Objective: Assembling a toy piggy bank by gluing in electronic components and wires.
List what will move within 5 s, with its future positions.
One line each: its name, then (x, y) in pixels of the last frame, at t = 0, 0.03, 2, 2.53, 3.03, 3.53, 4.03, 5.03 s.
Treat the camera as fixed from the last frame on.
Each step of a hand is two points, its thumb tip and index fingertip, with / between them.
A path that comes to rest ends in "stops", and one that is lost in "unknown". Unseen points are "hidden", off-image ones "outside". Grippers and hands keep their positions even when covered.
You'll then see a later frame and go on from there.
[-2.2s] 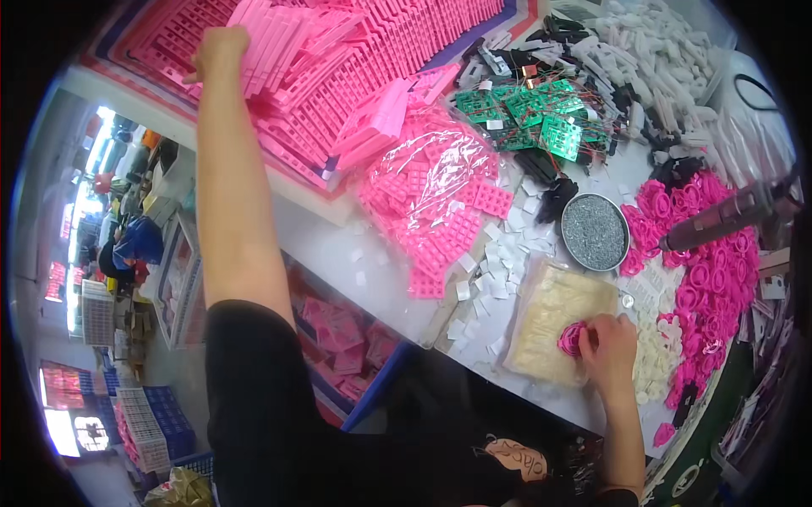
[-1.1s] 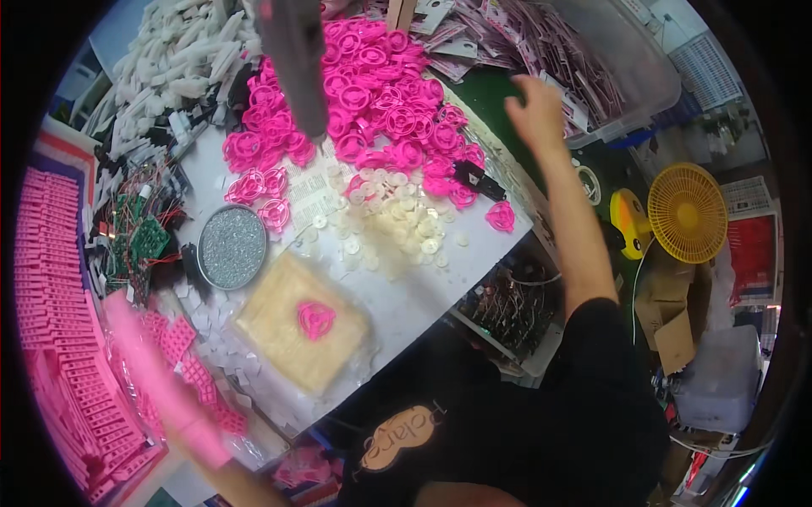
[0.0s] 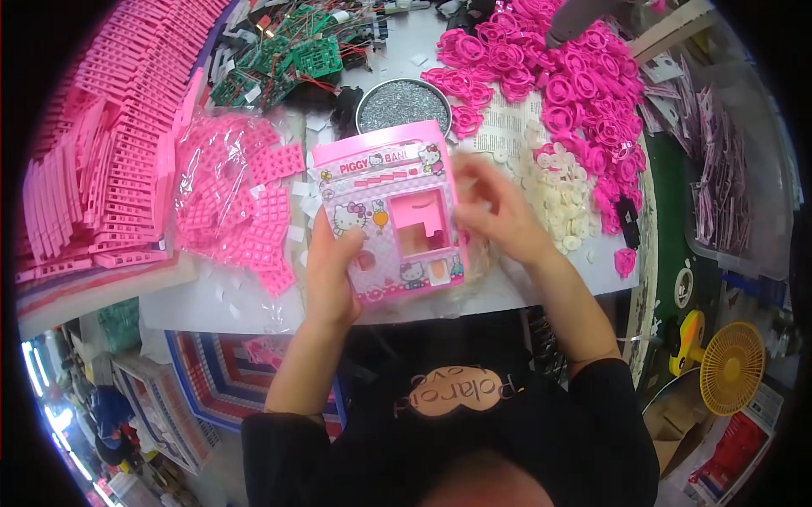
pink plastic piggy bank panel: (387, 209) (387, 207) (385, 222) (387, 224) (392, 217) (379, 208) (378, 194) (380, 196)
Hello Kitty printed card: (384, 222) (384, 221) (363, 239) (370, 239) (386, 234) (378, 225) (371, 210) (372, 211)
left hand: (357, 231)/(344, 190) (356, 230)/(343, 189) (352, 246)/(286, 192) (372, 255)/(304, 201) (359, 233)/(317, 189) (288, 203)/(314, 185) (296, 223)/(330, 205) (271, 153)/(324, 154)
right hand: (447, 212)/(445, 161) (442, 222)/(437, 168) (408, 247)/(397, 202) (403, 266)/(402, 199) (422, 255)/(402, 195) (444, 277)/(423, 217) (437, 266)/(423, 211) (427, 280)/(420, 215)

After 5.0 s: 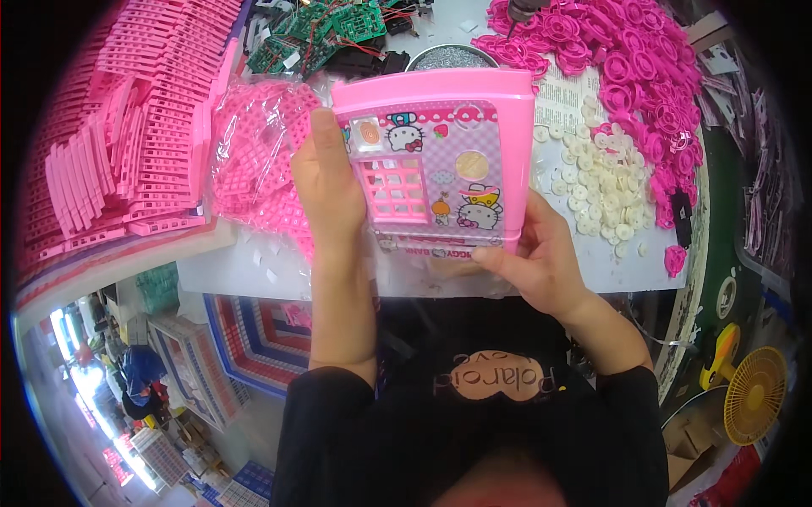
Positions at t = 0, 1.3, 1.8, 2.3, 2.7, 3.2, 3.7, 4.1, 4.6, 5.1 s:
pink plastic piggy bank panel: (431, 162) (471, 195) stops
small white plastic disc: hidden hidden hidden (498, 181) (497, 190) (496, 200) (494, 209) stops
gray electric screwdriver: (530, 8) (530, 8) (530, 8) (530, 8) (530, 8) (530, 8) (551, 39) (577, 88) (615, 219) (624, 214)
left hand: (312, 112)/(371, 115) (467, 269)/(489, 234) (476, 239)/(483, 212) (493, 207)/(485, 198) (475, 244)/(479, 223) (473, 245)/(479, 223) (463, 99)/(448, 99) (460, 86)/(447, 85) (501, 239)/(502, 233) (500, 234)/(495, 207)
right hand: (477, 256)/(474, 186) (593, 145)/(591, 124) (569, 126)/(561, 113) (507, 179)/(514, 172) (502, 197)/(500, 184) (504, 200)/(504, 188) (522, 173)/(535, 154) outside (604, 270)/(599, 187) (552, 229)/(564, 178)

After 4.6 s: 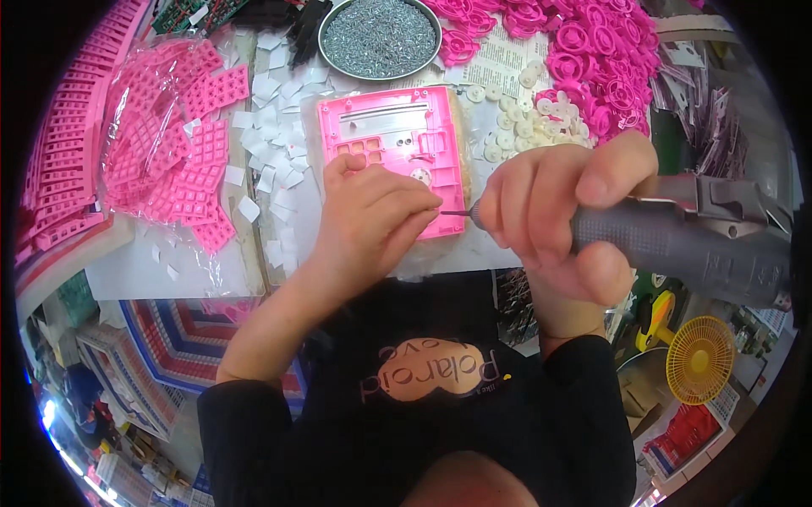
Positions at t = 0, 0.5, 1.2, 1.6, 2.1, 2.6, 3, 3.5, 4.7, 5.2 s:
gray electric screwdriver: (666, 237) (646, 213) (546, 191) (678, 100) (669, 26) stops
pink button keypad: (221, 87) (221, 87) (221, 87) (234, 86) (329, 138) (359, 175) (353, 164) hidden (364, 170) (364, 170)
circuit board with wires: hidden hidden hidden hidden hidden hidden hidden hidden (280, 70) (288, 150)
left hand: (428, 214)/(431, 207) (427, 207)/(422, 176) (422, 216)/(418, 189) (227, 90)/(226, 72) (293, 131)/(317, 131) (316, 187)/(316, 180) (345, 212)/(350, 189) outside (249, 106)/(239, 83) (275, 159)/(295, 138)
right hand: (597, 278)/(598, 170) (519, 214)/(535, 149) (417, 200)/(434, 168) (617, 83)/(591, 2) (409, 194)/(401, 160) (367, 158)/(369, 146) (366, 189)/(359, 137) (367, 264)/(352, 164) (383, 86)/(303, 86) (404, 99)/(367, 81)

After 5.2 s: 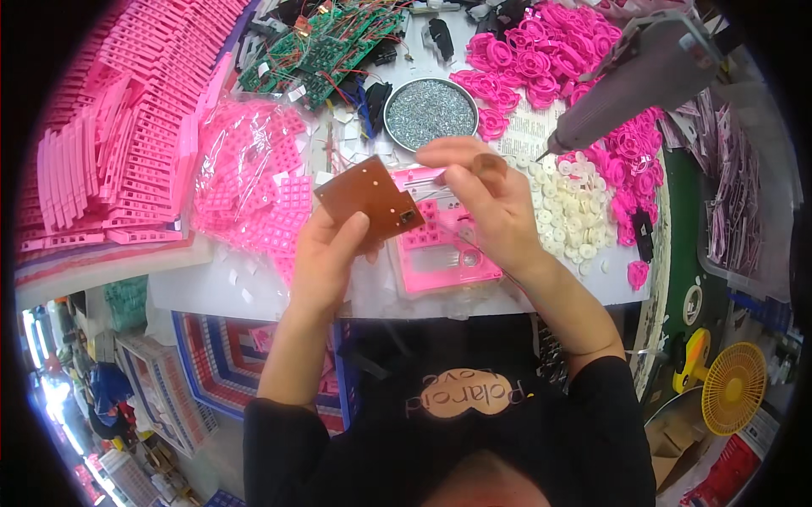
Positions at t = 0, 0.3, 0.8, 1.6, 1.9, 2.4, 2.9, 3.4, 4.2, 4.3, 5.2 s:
circuit board with wires: (369, 205) (362, 202) (370, 225) (465, 287) (429, 221) (421, 218) (419, 216) (421, 217) (422, 223) (421, 224) (428, 218)
left hand: (357, 211)/(371, 198) (349, 214)/(363, 196) (354, 239)/(377, 200) (449, 318)/(462, 288) (427, 321)/(425, 273) (431, 288)/(426, 244) (431, 286)/(426, 243) (431, 289)/(429, 244) (419, 94)/(409, 94) (414, 87)/(403, 90) (427, 241)/(431, 237)
right hand: (448, 173)/(424, 161) (454, 212)/(460, 199) (451, 219)/(414, 205) (479, 283)/(459, 262) (431, 212)/(417, 190) (426, 210)/(423, 168) (451, 251)/(430, 217) (453, 256)/(438, 219) (447, 279)/(440, 248) (447, 280)/(439, 249) (664, 116)/(692, 83)

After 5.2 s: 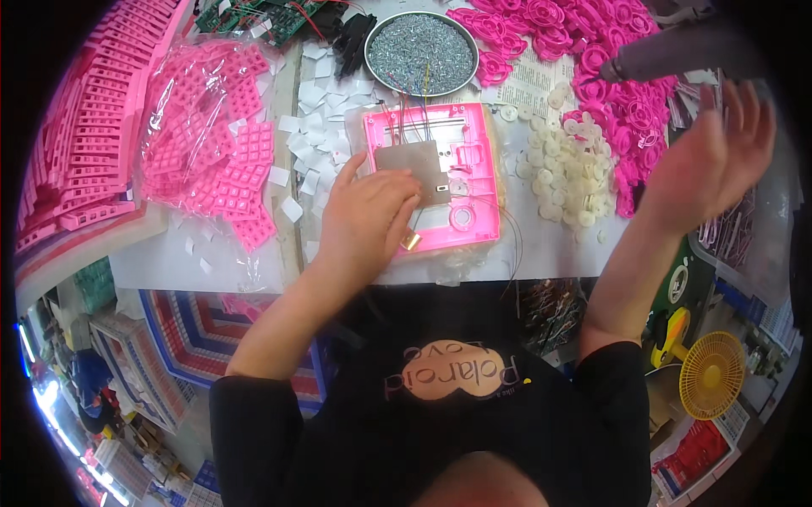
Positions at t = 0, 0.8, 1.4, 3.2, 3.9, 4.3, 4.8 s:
gray electric screwdriver: (679, 53) (584, 138) (577, 132) (559, 85) (622, 116) (634, 165) (635, 101)
left hand: (409, 198)/(414, 192) (412, 203)/(414, 194) (411, 205)/(412, 197) (421, 202)/(414, 196) (421, 191)/(418, 186) (435, 201)/(431, 192) (409, 55)/(402, 53)
right hand: (711, 104)/(740, 83) (433, 187)/(448, 111) (418, 182)/(428, 115) (407, 129)/(420, 95) (443, 147)/(459, 81) (487, 196)/(494, 99) (483, 137)/(484, 58)

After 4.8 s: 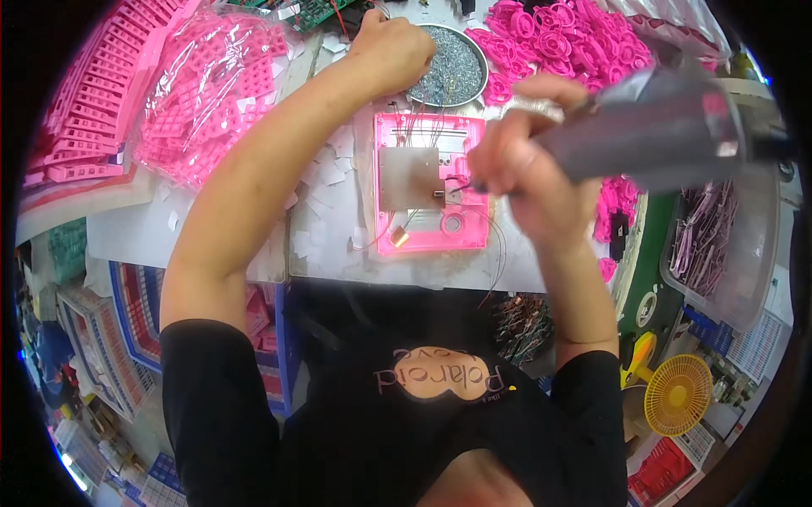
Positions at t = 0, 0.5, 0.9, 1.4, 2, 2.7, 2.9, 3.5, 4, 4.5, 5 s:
gray electric screwdriver: (634, 133) (563, 196) (548, 189) (613, 204) (561, 122) (589, 76) (590, 58) (627, 61) (658, 67) (658, 67) hidden
left hand: (420, 64)/(413, 61) (424, 46)/(410, 49) (390, 208)/(389, 201) (398, 213)/(392, 208) (376, 200)/(348, 159) (389, 235)/(391, 225) (399, 223)/(402, 216) (393, 203)/(391, 191) (403, 208)/(400, 193) (397, 205)/(399, 194) (397, 212)/(396, 198)
right hand: (500, 147)/(509, 78) (411, 203)/(429, 171) (404, 206)/(420, 175) (418, 212)/(439, 157) (391, 133)/(404, 106) (424, 103)/(425, 56) (450, 140)/(484, 52) (417, 192)/(422, 185) (423, 202)/(426, 199) (417, 202)/(421, 199) (419, 196)/(423, 194)

